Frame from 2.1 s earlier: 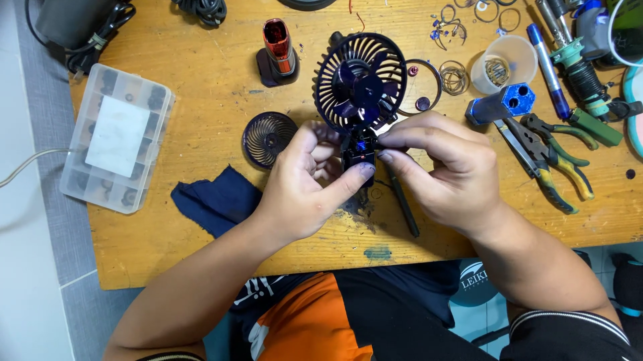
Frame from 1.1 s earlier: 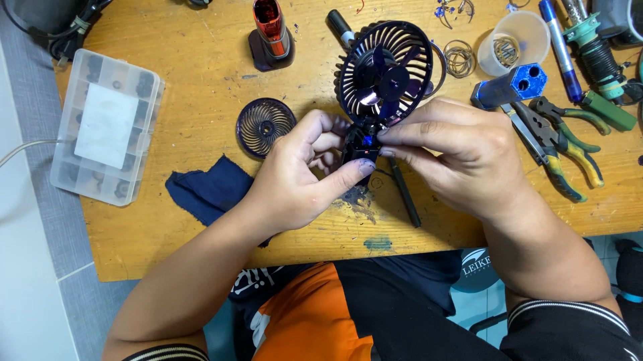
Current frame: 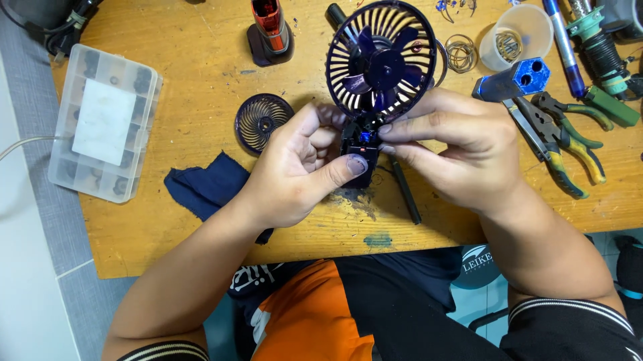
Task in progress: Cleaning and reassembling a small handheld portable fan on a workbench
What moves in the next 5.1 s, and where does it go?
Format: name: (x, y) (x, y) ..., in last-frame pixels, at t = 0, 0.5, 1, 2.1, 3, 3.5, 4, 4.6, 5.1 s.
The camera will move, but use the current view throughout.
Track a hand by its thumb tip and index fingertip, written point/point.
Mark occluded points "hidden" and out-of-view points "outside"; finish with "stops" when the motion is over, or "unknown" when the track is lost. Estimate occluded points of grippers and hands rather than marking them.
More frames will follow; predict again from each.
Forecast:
small dark purple handheld fan: (376, 88) (377, 92) (398, 103) (363, 92) (387, 96) (395, 94) (380, 86) (383, 111) (356, 82)
left hand: (361, 162)/(358, 124) (366, 164)/(347, 130) (370, 169)/(350, 129) (341, 149)/(366, 130) (358, 157)/(365, 113) (361, 167)/(358, 111) (357, 160)/(362, 119) (342, 143)/(365, 149) (339, 138)/(348, 122)
right hand: (382, 144)/(383, 133) (388, 142)/(404, 124) (391, 147)/(418, 83) (393, 151)/(424, 98) (377, 143)/(373, 123) (377, 138)/(372, 122) (380, 134)/(376, 135) (372, 150)/(361, 146) (500, 53)/(475, 47)

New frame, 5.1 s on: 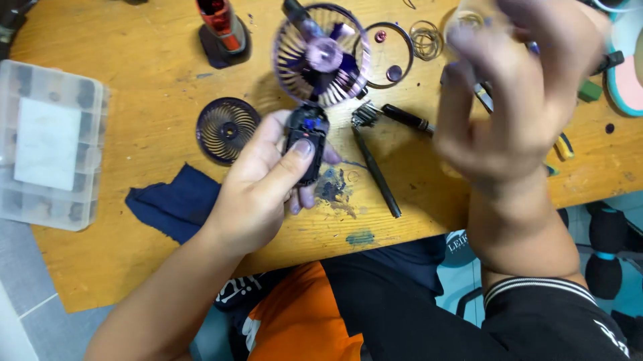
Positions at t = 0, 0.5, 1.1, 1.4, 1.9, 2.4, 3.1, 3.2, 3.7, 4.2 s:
small dark purple handheld fan: (316, 85) (297, 83) (311, 80) (317, 108) (322, 125) (313, 119) stops
small round purple cap: (380, 36) (380, 36) (379, 54) (378, 62) (345, 107) (337, 142) (335, 158) (339, 155) (338, 171) (323, 180)
left hand: (306, 146)/(315, 127) (321, 148)/(310, 123) (328, 152)/(315, 128) (320, 161)/(302, 132) (321, 164)/(302, 155) (311, 159)/(330, 151) (322, 151)/(339, 155) (321, 158)/(331, 145) (329, 180)/(327, 170) (312, 182)/(311, 179)
right hand: (459, 47)/(434, 42) (386, 48)/(384, 24) (380, 40)/(381, 18) (390, 58)/(375, 46) (356, 109)/(352, 88) (338, 150)/(342, 131) (337, 159)/(344, 152) (341, 157)/(349, 149) (347, 179)/(349, 166) (337, 187)/(336, 177)

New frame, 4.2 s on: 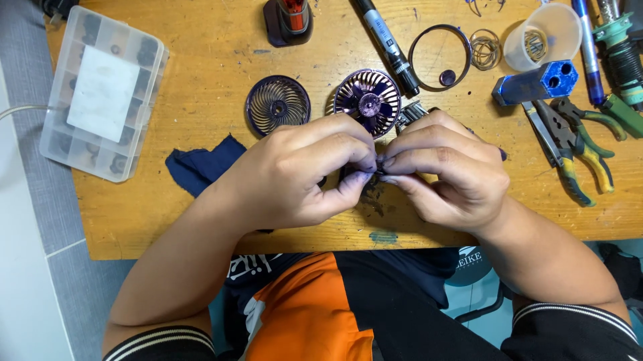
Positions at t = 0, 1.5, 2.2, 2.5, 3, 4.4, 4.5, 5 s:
small round purple cap: (379, 166) (381, 164) (383, 157) (389, 152) (393, 157) (392, 153) (392, 152) (385, 154)
left hand: (366, 167)/(367, 163) (369, 164)/(365, 160) (372, 158)/(368, 154) (376, 151)/(373, 150) (385, 160)/(384, 148) (385, 156)/(384, 156) (386, 155)/(385, 156) (377, 155)/(373, 157)
right hand: (389, 175)/(387, 166) (382, 167)/(387, 155) (387, 162)/(390, 151) (396, 156)/(400, 147) (403, 161)/(400, 148) (397, 153)/(399, 145) (398, 152)/(398, 145) (391, 155)/(391, 149)

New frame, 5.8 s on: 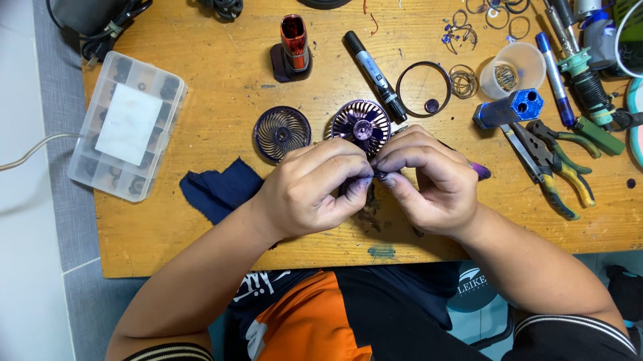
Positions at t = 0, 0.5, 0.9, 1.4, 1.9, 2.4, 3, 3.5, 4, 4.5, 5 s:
small round purple cap: (378, 173) (375, 183) (379, 173) (382, 175) (387, 179) (387, 175) (391, 180) (394, 181) (395, 180) (369, 161) (364, 155)
left hand: (369, 174)/(368, 176) (369, 180)/(367, 182) (370, 176)/(370, 169) (376, 178)/(381, 170) (380, 177)/(385, 172) (377, 171)/(380, 170) (381, 177)/(384, 177) (380, 177)/(384, 173) (380, 177)/(386, 172) (367, 165)/(361, 161) (366, 157)/(364, 142)
right hand: (382, 175)/(382, 171) (380, 184)/(379, 177) (388, 180)/(388, 172) (397, 186)/(432, 172) (392, 188)/(429, 181) (389, 177)/(416, 190) (394, 177)/(423, 200) (399, 180)/(428, 198) (400, 178)/(428, 197) (432, 140)/(436, 126) (450, 144)/(451, 120)

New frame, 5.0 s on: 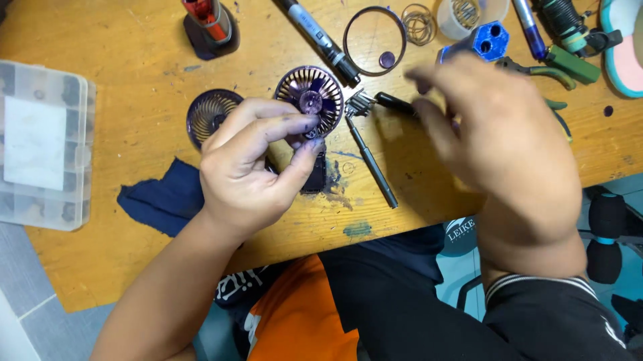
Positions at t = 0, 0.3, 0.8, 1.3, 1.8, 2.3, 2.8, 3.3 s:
small dark purple handheld fan: (310, 110) (310, 110) (310, 110) (310, 110) (307, 126) (252, 77) stops
small round purple cap: (313, 133) (322, 128) (323, 124) (324, 139) (303, 104) (298, 105) (325, 125) (319, 127)
brush with purple bristles and black handle: (407, 108) (421, 118) (441, 141) (400, 171) (328, 155) (355, 99) (397, 134) (420, 145)
left hand: (316, 135)/(310, 119) (317, 136)/(317, 119) (319, 138)/(320, 113) (324, 146)/(323, 123) (299, 114)/(294, 94) (303, 116)/(295, 92) (328, 136)/(328, 126) (322, 130)/(324, 126)
right hand: (413, 101)/(410, 72) (422, 124)/(421, 93) (398, 134)/(401, 110) (380, 175)/(374, 155) (333, 149)/(327, 154) (357, 97)/(343, 89) (381, 135)/(371, 114) (379, 146)/(365, 131)

